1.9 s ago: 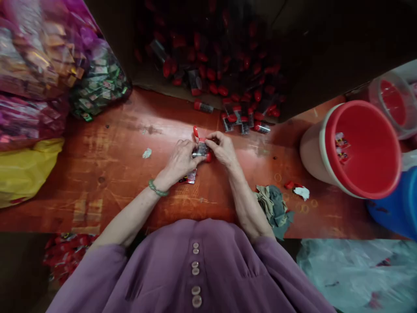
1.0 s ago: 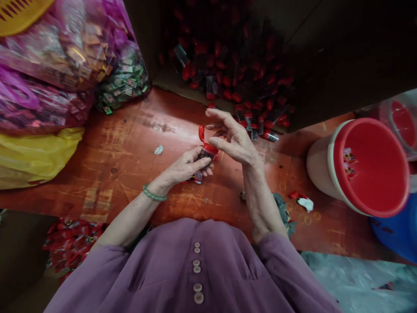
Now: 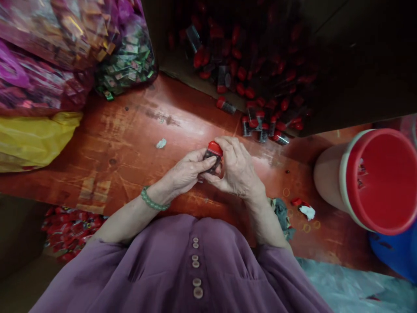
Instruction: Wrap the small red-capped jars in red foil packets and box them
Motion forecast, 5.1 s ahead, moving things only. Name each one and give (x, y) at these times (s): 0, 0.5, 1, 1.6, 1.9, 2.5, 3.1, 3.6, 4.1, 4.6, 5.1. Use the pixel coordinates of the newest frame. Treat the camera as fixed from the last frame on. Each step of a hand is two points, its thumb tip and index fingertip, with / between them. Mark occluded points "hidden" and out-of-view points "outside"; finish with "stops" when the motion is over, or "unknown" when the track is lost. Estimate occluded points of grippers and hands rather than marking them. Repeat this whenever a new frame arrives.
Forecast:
small clear jar with red cap: (212, 156) (214, 158) (220, 152) (208, 141) stops
small clear jar with red cap: (220, 169) (219, 171) (220, 161) (221, 152) (221, 160) (226, 168) (223, 179) (212, 183) (217, 187) (217, 184) (215, 182)
red printed foil packet: (197, 174) (197, 174) (197, 174) (197, 174) (196, 170) (199, 167) (199, 175) (198, 179) (197, 185) (196, 174) (192, 175)
left hand: (221, 159)/(218, 162) (223, 161)/(218, 164) (228, 160)/(228, 166) (193, 180)/(197, 175) (193, 176)/(197, 176) (198, 174)/(199, 175) (204, 182)/(202, 181) (203, 181)/(202, 180) (207, 187)/(202, 190) (205, 185)/(203, 184) (207, 183)/(204, 181)
right hand: (200, 172)/(207, 140) (204, 167)/(211, 148) (227, 150)/(221, 147) (216, 148)/(214, 145) (215, 160)/(215, 151) (224, 169)/(222, 159) (218, 183)/(216, 172) (212, 187)/(201, 179) (213, 191)/(203, 184) (213, 185)/(206, 177) (210, 183)/(205, 173)

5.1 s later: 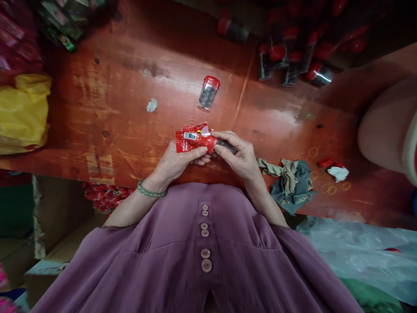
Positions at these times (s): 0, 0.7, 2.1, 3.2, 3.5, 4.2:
small clear jar with red cap: (220, 145) (224, 145) (222, 145) (218, 159) (216, 157) (215, 166)
red printed foil packet: (193, 141) (195, 142) (197, 146) (199, 160) (199, 158) (199, 165)
left hand: (210, 148)/(208, 146) (212, 150)/(205, 146) (207, 154)/(200, 152) (212, 163)/(213, 163) (213, 160)/(211, 162) (211, 166)/(210, 167)
right hand: (214, 148)/(207, 136) (211, 151)/(207, 137) (217, 153)/(210, 137) (214, 167)/(204, 157) (212, 166)/(208, 158) (206, 175)/(207, 165)

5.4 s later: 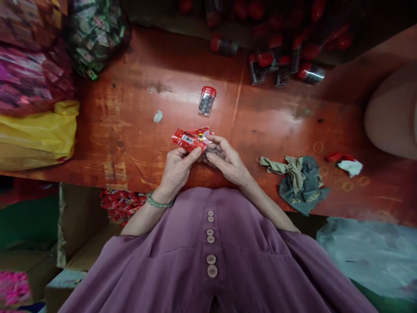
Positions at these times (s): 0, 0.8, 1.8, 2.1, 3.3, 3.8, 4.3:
small clear jar with red cap: (210, 149) (220, 148) (228, 168) (210, 182) (184, 184) (156, 181) (80, 227)
red printed foil packet: (188, 141) (203, 135) (209, 162) (188, 182) (184, 184) (156, 181) (80, 227)
left hand: (205, 148)/(203, 148) (217, 147)/(214, 147) (229, 173)/(223, 164) (207, 188)/(204, 175) (191, 192)/(197, 186) (156, 185)/(162, 180) (107, 212)/(115, 200)
right hand: (206, 155)/(204, 141) (223, 153)/(216, 140) (228, 174)/(224, 158) (214, 189)/(210, 179) (191, 197)/(202, 183) (168, 188)/(171, 178) (201, 158)/(198, 147)

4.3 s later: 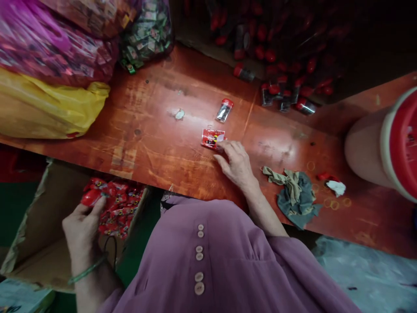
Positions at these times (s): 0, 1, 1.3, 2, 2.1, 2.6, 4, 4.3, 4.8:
small clear jar with red cap: (224, 110) (225, 110) (228, 111) (246, 148) (247, 149) (240, 159) (223, 149) stops
red printed foil packet: (212, 138) (214, 139) (216, 138) (217, 138) (217, 140) (218, 142) (204, 138) (202, 134) (204, 128)
left hand: (122, 187)/(129, 179) (217, 145)/(217, 147) (218, 144)/(220, 145) (218, 140)/(217, 145) (218, 140)/(217, 144) (223, 150)/(224, 150) (216, 141)/(216, 144) (214, 139)/(213, 141) (216, 134)/(214, 138)
right hand: (214, 157)/(213, 147) (218, 112)/(228, 103) (226, 113)/(227, 99) (249, 142)/(243, 135) (250, 143)/(243, 139) (243, 152)/(229, 140) (217, 153)/(217, 138) (219, 154)/(217, 145) (220, 150)/(221, 142)

